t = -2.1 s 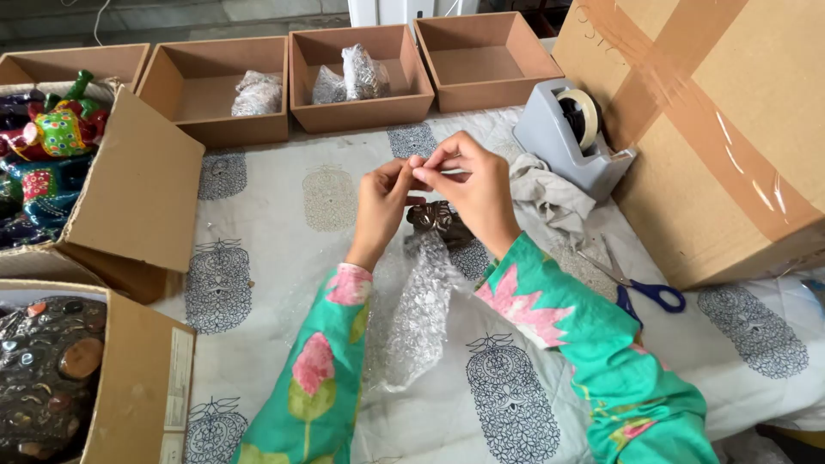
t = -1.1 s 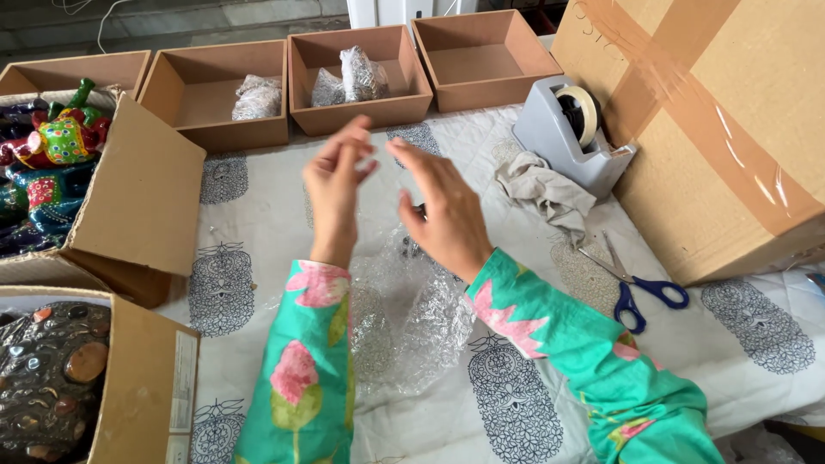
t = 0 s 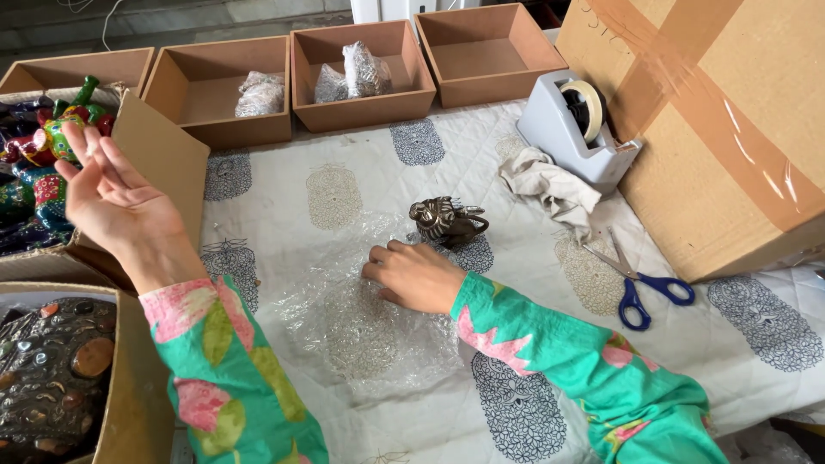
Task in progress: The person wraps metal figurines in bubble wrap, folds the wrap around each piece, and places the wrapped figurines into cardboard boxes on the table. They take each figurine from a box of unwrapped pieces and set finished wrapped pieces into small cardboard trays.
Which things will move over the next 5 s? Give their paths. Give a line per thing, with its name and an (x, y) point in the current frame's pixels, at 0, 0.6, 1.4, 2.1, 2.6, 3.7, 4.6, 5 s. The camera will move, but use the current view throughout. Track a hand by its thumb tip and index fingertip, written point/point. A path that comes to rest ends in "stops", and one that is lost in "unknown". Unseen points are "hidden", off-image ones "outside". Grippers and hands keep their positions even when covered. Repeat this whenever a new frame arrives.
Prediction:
dark metal lion figurine: (447, 222) (447, 222) (429, 225) (435, 214) (477, 155) (435, 250) (431, 249) (416, 256)
clear bubble wrap sheet: (370, 307) (371, 309) (404, 306) (404, 294) (437, 260) (435, 266) (434, 268) (427, 274)
left hand: (86, 156)/(53, 146) (81, 183)/(84, 160) (387, 258)/(368, 237) (406, 270)/(375, 232) (446, 255)/(427, 188) (383, 226)/(406, 193) (379, 216)/(407, 193) (396, 201)/(402, 159)
right hand: (385, 298)/(373, 276) (385, 298)/(370, 273) (427, 252)/(408, 212) (437, 232)/(419, 191) (489, 162)/(491, 106) (429, 231)/(417, 214) (442, 258)/(435, 199) (427, 273)/(440, 244)

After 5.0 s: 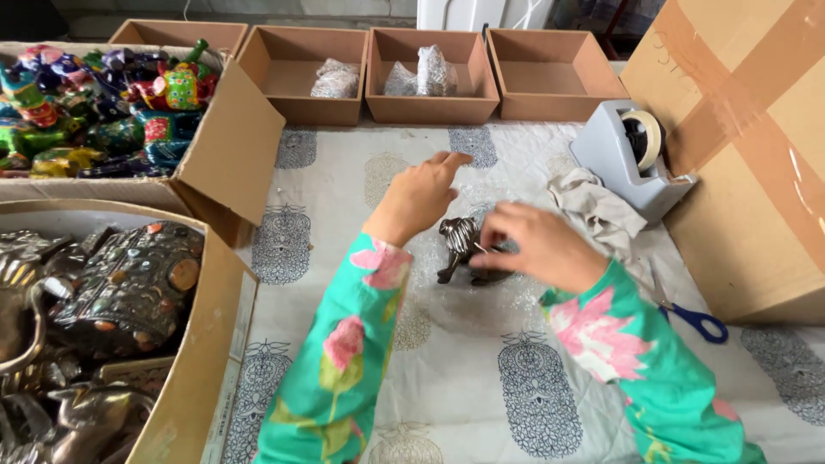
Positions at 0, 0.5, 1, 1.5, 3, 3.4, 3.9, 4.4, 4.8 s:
clear bubble wrap sheet: (477, 268) (459, 267) (465, 252) (462, 244) (483, 245) (476, 244) (469, 243) (476, 244) (478, 242)
left hand: (455, 198)/(468, 160) (432, 328)/(435, 299) (424, 292)/(424, 283) (418, 262)/(417, 255) (475, 288)/(465, 264) (470, 253)/(463, 248) (466, 245)/(459, 238) (467, 247)/(458, 244) (452, 271)/(467, 241)
right hand: (478, 267)/(493, 243) (499, 338)/(495, 297) (522, 303)/(523, 287) (516, 261)/(511, 254) (516, 245)/(511, 239) (534, 240)/(531, 218) (484, 289)/(479, 256) (485, 280)/(481, 249) (488, 269)/(486, 242)

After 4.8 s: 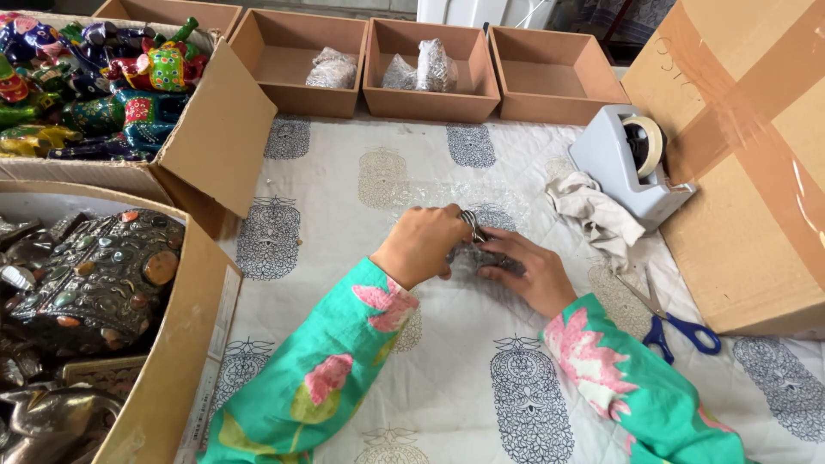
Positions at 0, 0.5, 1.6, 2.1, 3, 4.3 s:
dark metal lion figurine: (476, 245) (484, 245) (467, 255) (461, 266) (460, 284) (515, 247)
clear bubble wrap sheet: (474, 247) (484, 242) (460, 260) (442, 274) (441, 293) (511, 251)
left hand: (447, 275)/(463, 245) (457, 249)/(470, 226) (471, 250)/(448, 226) (459, 240)/(432, 244) (456, 257)/(430, 267) (487, 271)/(507, 241)
right hand: (483, 275)/(482, 247) (494, 258)/(492, 230) (496, 265)/(503, 226) (500, 254)/(498, 236) (491, 270)/(491, 255) (511, 261)/(526, 234)

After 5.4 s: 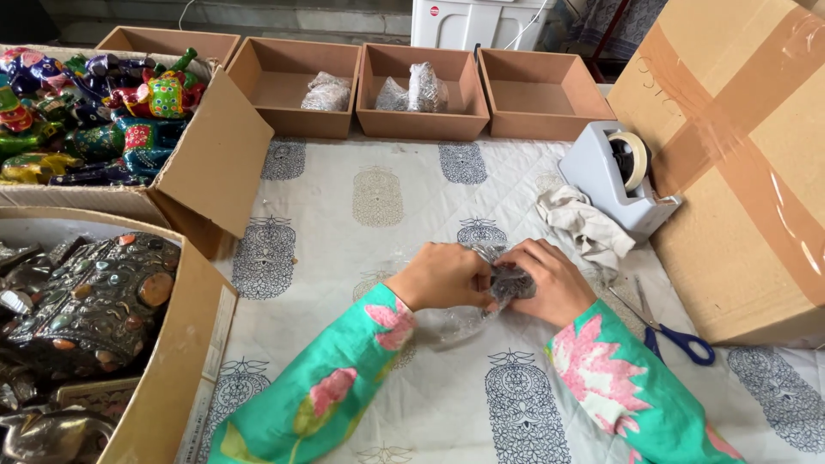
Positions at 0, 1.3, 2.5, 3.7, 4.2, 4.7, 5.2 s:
dark metal lion figurine: (508, 282) (482, 281) stops
clear bubble wrap sheet: (486, 294) (469, 284) (456, 276) (455, 271) (452, 269) (454, 273) (454, 282)
left hand: (493, 309)/(473, 292) (464, 281)/(458, 278) (454, 251)/(449, 237) (373, 179)/(369, 179) (301, 207)/(306, 206) (451, 236)/(449, 219) (431, 249)/(440, 237)
right hand: (514, 299)/(504, 267) (507, 271)/(509, 268) (482, 310)/(485, 300) (481, 311)/(482, 300) (479, 310)/(480, 301) (484, 312)/(485, 303) (496, 311)/(498, 308)

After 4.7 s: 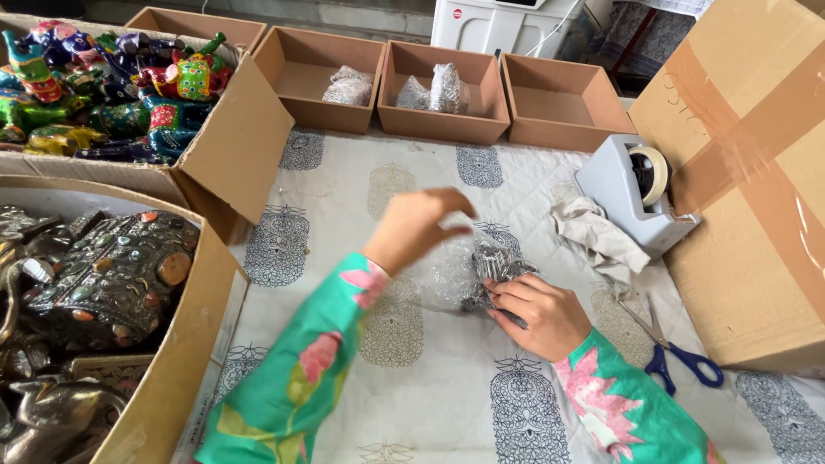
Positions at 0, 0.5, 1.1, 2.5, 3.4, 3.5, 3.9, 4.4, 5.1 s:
dark metal lion figurine: (495, 272) (496, 277) (495, 276) (490, 278) (497, 283) (499, 284) (506, 285) (504, 289) (509, 294)
clear bubble wrap sheet: (469, 271) (469, 280) (467, 282) (464, 283) (478, 288) (485, 287) (500, 285) (479, 287) (501, 291)
left hand: (471, 233)/(470, 217) (447, 245)/(458, 234) (453, 248)/(435, 224) (454, 255)/(451, 200) (478, 258)/(487, 245) (476, 259)/(489, 251) (474, 298)/(482, 277) (417, 275)/(439, 243) (498, 278)/(504, 261)
right hand: (497, 312)/(499, 303) (509, 312)/(512, 309) (488, 324)/(489, 296) (481, 313)/(474, 288) (479, 309)/(502, 261) (478, 309)/(509, 250) (481, 308)/(497, 246) (482, 310)/(496, 269) (485, 306)/(510, 287)

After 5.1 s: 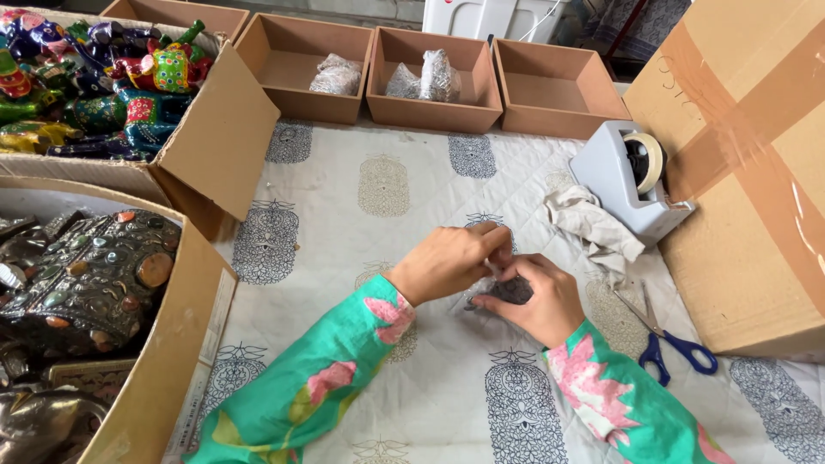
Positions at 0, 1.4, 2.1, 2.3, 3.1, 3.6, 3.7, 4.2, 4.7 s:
dark metal lion figurine: (504, 286) (501, 280) (498, 286) (496, 283) (502, 285) (507, 284) (504, 283) (503, 282) (485, 260)
clear bubble wrap sheet: (496, 284) (498, 277) (495, 283) (493, 282) (502, 285) (506, 285) (504, 284) (503, 283) (485, 260)
left hand: (492, 271)/(498, 253) (491, 255)/(471, 249) (493, 274)/(460, 252) (492, 276)/(460, 251) (493, 283)/(463, 246) (495, 286)/(466, 243) (495, 284)/(468, 236) (494, 285)/(459, 239) (469, 255)/(434, 223)
right hand: (480, 299)/(505, 280) (508, 274)/(515, 245) (509, 280)/(504, 269) (509, 282)/(504, 274) (519, 264)/(531, 224) (506, 296)/(509, 237) (506, 294)/(510, 237) (504, 293)/(509, 236) (664, 195)/(666, 195)

